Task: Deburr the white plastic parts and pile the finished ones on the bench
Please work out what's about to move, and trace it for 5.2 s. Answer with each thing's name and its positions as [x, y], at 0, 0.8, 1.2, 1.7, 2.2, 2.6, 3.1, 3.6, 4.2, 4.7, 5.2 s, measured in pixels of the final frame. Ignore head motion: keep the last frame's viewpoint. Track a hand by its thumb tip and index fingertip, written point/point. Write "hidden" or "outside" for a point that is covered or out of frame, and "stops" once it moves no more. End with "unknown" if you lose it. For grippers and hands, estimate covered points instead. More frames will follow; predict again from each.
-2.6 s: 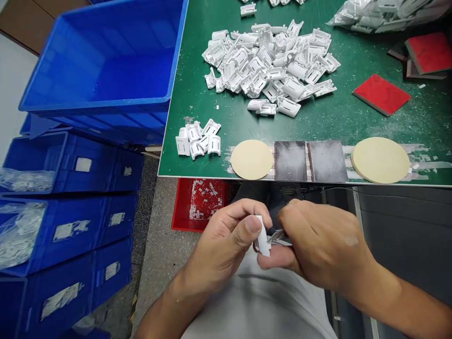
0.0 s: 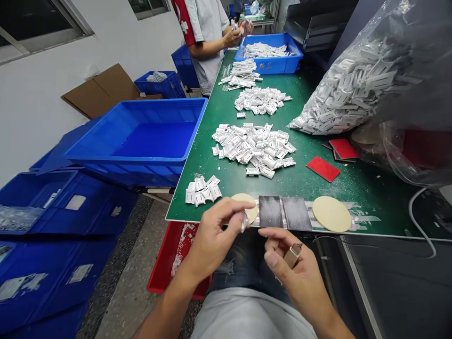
metal deburring knife: [293, 254] [270, 280] [260, 279] [261, 258] [259, 268] [257, 268] [257, 263] [259, 270] [269, 261] [262, 266] [263, 264]
white plastic part: [244, 222] [237, 248] [228, 258] [231, 252] [232, 257] [241, 263] [243, 261] [244, 259] [251, 264] stops
left hand: [243, 210]/[253, 205] [226, 248]/[234, 236] [188, 245]/[195, 241] [220, 247]/[221, 237] [231, 239]/[237, 239] [241, 247]/[246, 245] [240, 245]/[246, 242] [242, 242]/[247, 239] [245, 248]/[254, 244] [247, 246]/[254, 252] [248, 244]/[255, 251]
right hand: [264, 250]/[259, 232] [243, 263]/[240, 255] [234, 263]/[231, 260] [234, 253]/[236, 252] [256, 270]/[252, 256] [240, 291]/[272, 276] [242, 284]/[271, 272] [244, 281]/[274, 276] [253, 262]/[255, 283] [245, 287]/[268, 268] [248, 285]/[273, 273]

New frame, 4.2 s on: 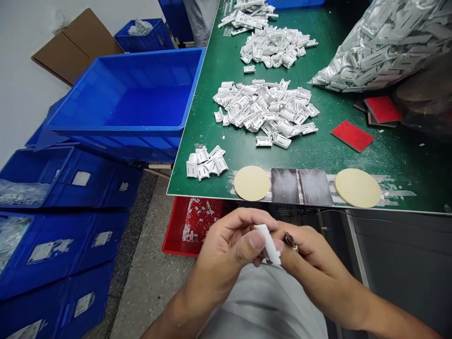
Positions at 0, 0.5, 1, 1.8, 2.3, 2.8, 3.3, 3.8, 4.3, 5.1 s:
metal deburring knife: [290, 242] [281, 247] [281, 245] [302, 271] [308, 266] [300, 246] [301, 239] [270, 250] [240, 260] [275, 251]
white plastic part: [268, 245] [266, 244] [267, 243] [250, 217] hidden hidden hidden [235, 163] stops
white plastic part: [263, 141] [263, 141] [263, 141] [263, 141] [263, 141] [269, 140] [265, 140] [232, 219] [218, 244] [245, 241]
left hand: [263, 229]/[273, 224] [265, 226]/[273, 233] [266, 224]/[274, 231] [244, 205]/[251, 205] [229, 159]/[232, 153] [267, 142]/[273, 137] [271, 144]/[276, 138] [224, 216]/[226, 212] [180, 224]/[182, 219] [253, 230]/[247, 219]
right hand: [271, 243]/[273, 264] [264, 272]/[285, 247] [268, 270]/[292, 252] [296, 284]/[302, 275] [323, 288]/[288, 276] [287, 255]/[292, 260] [271, 233]/[269, 228] unknown

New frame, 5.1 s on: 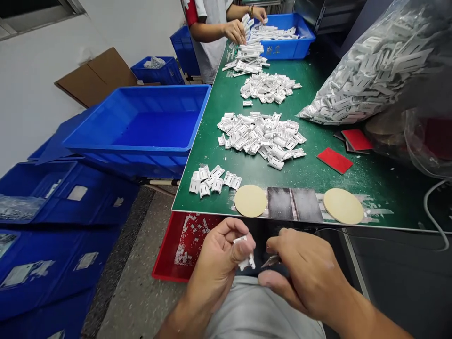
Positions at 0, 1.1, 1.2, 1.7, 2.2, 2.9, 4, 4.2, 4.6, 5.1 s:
metal deburring knife: [272, 261] [268, 258] [268, 258] [281, 276] [282, 260] [287, 256] [271, 257] [272, 259] [280, 279] [295, 262]
white plastic part: [245, 252] [251, 256] [251, 255] [251, 251] [248, 243] [257, 249] [259, 252] [260, 252] [243, 229] hidden
left hand: [252, 241]/[247, 232] [262, 243]/[249, 241] [262, 242]/[249, 240] [262, 240]/[250, 238] [248, 224]/[257, 234] [251, 235]/[256, 233] [255, 234]/[262, 238] [254, 234]/[261, 238] [238, 217]/[245, 215] [240, 171]/[242, 169]
right hand: [264, 279]/[269, 256] [257, 276]/[281, 265] [257, 276]/[280, 265] [269, 299]/[281, 281] [257, 267]/[257, 269] [263, 255]/[267, 264] [261, 274]/[280, 262] [262, 275]/[282, 265] [270, 288]/[283, 283] [287, 263]/[283, 281]

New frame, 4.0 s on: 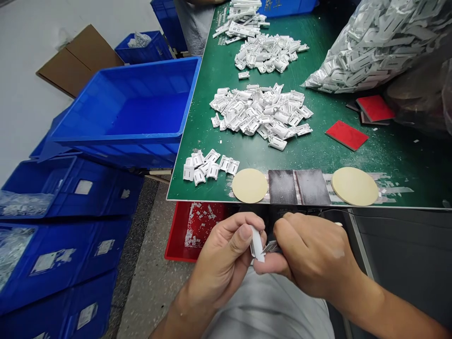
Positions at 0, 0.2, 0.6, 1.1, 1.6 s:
metal deburring knife: [272, 247] [272, 249] [282, 271] [299, 251] [300, 247]
white plastic part: [257, 244] [258, 244] [239, 219] hidden hidden
left hand: [252, 223]/[260, 227] [251, 223]/[260, 227] [233, 206]/[241, 203] [236, 155]/[239, 153] [232, 163]/[218, 144]
right hand: [259, 268]/[282, 251] [260, 269]/[284, 254] [269, 283]/[286, 273] [289, 254]/[286, 270] [299, 253]/[279, 258]

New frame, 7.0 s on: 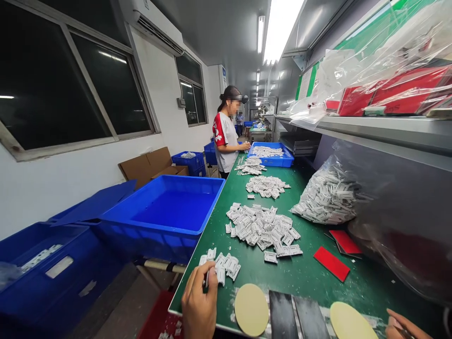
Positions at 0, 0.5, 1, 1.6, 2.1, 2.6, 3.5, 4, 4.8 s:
metal deburring knife: hidden hidden [386, 311] [381, 311] [390, 318] [348, 287] [291, 244] [292, 246] [292, 251]
white plastic part: hidden hidden hidden hidden hidden [260, 244] [280, 237] stops
left hand: [212, 269]/[214, 264] [213, 270]/[215, 264] [213, 270]/[215, 262] [215, 268]/[213, 260] [210, 269]/[210, 261] [261, 238]/[262, 234] [282, 232]/[282, 229] stops

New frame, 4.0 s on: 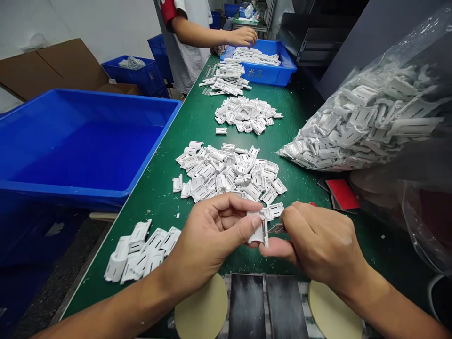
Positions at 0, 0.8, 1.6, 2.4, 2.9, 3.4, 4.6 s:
metal deburring knife: [278, 228] [277, 237] [289, 232] [276, 235] [276, 239] [283, 222] [313, 213]
white plastic part: [259, 228] [259, 225] [260, 229] [262, 236] [262, 234] [209, 185] hidden
left hand: [263, 216]/[262, 210] [264, 214]/[261, 208] [263, 212]/[267, 214] [265, 213]/[269, 226] [266, 210]/[267, 227] [209, 166]/[213, 177] [198, 231]/[204, 233]
right hand: [263, 247]/[289, 237] [264, 246]/[290, 245] [267, 234]/[267, 242] [266, 257]/[283, 243] [266, 256]/[286, 247] [266, 231]/[287, 234] [254, 213]/[247, 205]

